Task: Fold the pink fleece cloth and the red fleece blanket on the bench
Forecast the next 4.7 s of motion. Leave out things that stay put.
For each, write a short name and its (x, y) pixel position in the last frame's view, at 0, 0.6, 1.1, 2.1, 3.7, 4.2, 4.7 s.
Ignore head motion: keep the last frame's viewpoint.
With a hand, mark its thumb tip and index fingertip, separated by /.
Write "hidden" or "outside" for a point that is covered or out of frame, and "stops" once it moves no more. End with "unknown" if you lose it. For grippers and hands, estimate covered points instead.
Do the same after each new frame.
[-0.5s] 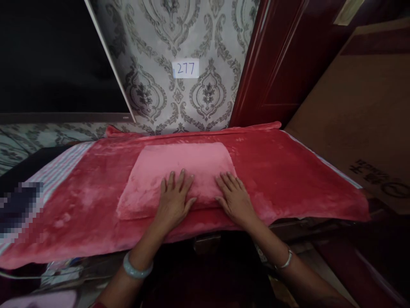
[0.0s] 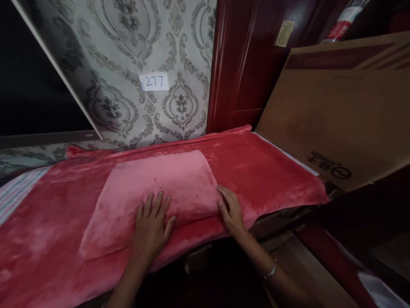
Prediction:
left hand: (170, 215)/(170, 198) (170, 214)/(172, 194) (170, 214)/(171, 195) (171, 214)/(169, 198) (95, 231)/(93, 220) (103, 192)/(104, 192) (97, 195)/(108, 190)
right hand: (219, 202)/(216, 190) (225, 208)/(224, 208) (223, 207)/(222, 203) (227, 204)/(228, 209) (216, 201)/(215, 185) (210, 173)/(210, 167) (206, 171)/(203, 165)

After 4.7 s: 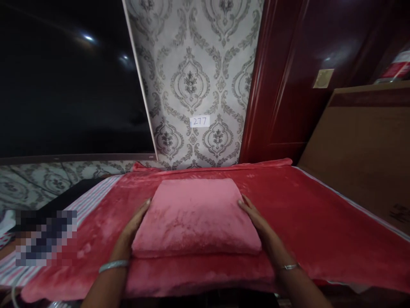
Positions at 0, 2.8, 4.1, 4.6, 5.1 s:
pink fleece cloth: (197, 214) (196, 188) (195, 212) (198, 215) (199, 213)
left hand: (154, 200)/(158, 198) (144, 170)/(143, 175) (145, 225)/(143, 227) (142, 239)/(143, 240) (146, 237)/(147, 238)
right hand: (239, 199)/(236, 192) (254, 172)/(248, 173) (259, 234)/(259, 238) (260, 245)/(261, 242) (258, 243)/(262, 247)

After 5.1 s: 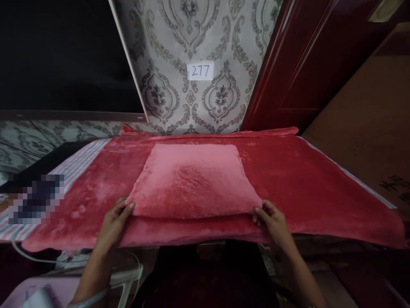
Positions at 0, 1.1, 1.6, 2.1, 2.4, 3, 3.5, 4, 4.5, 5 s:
left hand: (137, 202)/(139, 202) (153, 189)/(147, 174) (173, 190)/(169, 175) (171, 190)/(168, 174) (170, 190)/(168, 175) (172, 154)/(171, 146) (175, 154)/(172, 147) (172, 155)/(170, 149) (183, 183)/(181, 169) (183, 184)/(181, 169)
right hand: (252, 207)/(254, 209) (226, 190)/(226, 172) (210, 192)/(211, 175) (186, 176)/(189, 161) (213, 162)/(217, 153) (190, 155)/(191, 146) (216, 149)/(220, 150) (221, 150)/(225, 148) (193, 187)/(194, 171) (223, 183)/(225, 170)

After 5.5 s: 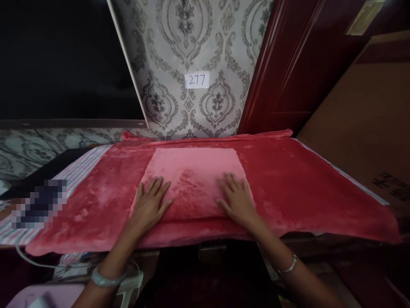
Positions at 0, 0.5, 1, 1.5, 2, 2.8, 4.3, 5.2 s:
left hand: (170, 198)/(169, 183) (168, 200)/(166, 184) (160, 215)/(161, 192) (139, 216)/(153, 197) (171, 179)/(167, 167) (173, 180)/(169, 169) (173, 156)/(169, 152) (186, 175)/(184, 164)
right hand: (216, 199)/(215, 180) (225, 212)/(222, 188) (243, 213)/(239, 189) (251, 213)/(237, 194) (189, 185)/(185, 169) (216, 163)/(218, 155) (216, 155)/(218, 152) (197, 181)/(199, 168)

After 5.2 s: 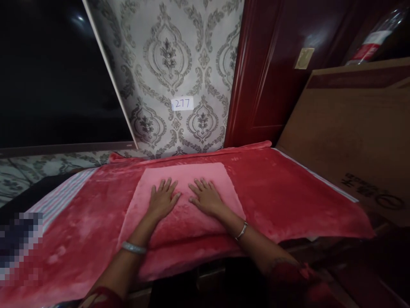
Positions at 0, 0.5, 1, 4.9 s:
left hand: (178, 194)/(176, 183) (156, 199)/(153, 188) (165, 240)/(167, 212) (139, 202)/(134, 210)
right hand: (190, 199)/(190, 185) (219, 192)/(218, 181) (217, 230)/(208, 207) (222, 193)/(222, 196)

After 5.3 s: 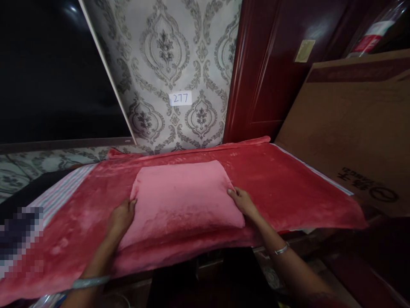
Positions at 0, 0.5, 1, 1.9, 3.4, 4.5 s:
left hand: (133, 201)/(132, 207) (131, 217)/(128, 225) (124, 214)/(120, 213) (166, 176)/(163, 170) (175, 196)/(172, 183) (173, 195)/(170, 182)
right hand: (228, 190)/(229, 196) (236, 206)/(234, 207) (240, 200)/(240, 191) (196, 170)/(197, 167) (183, 188)/(182, 177) (218, 184)/(220, 173)

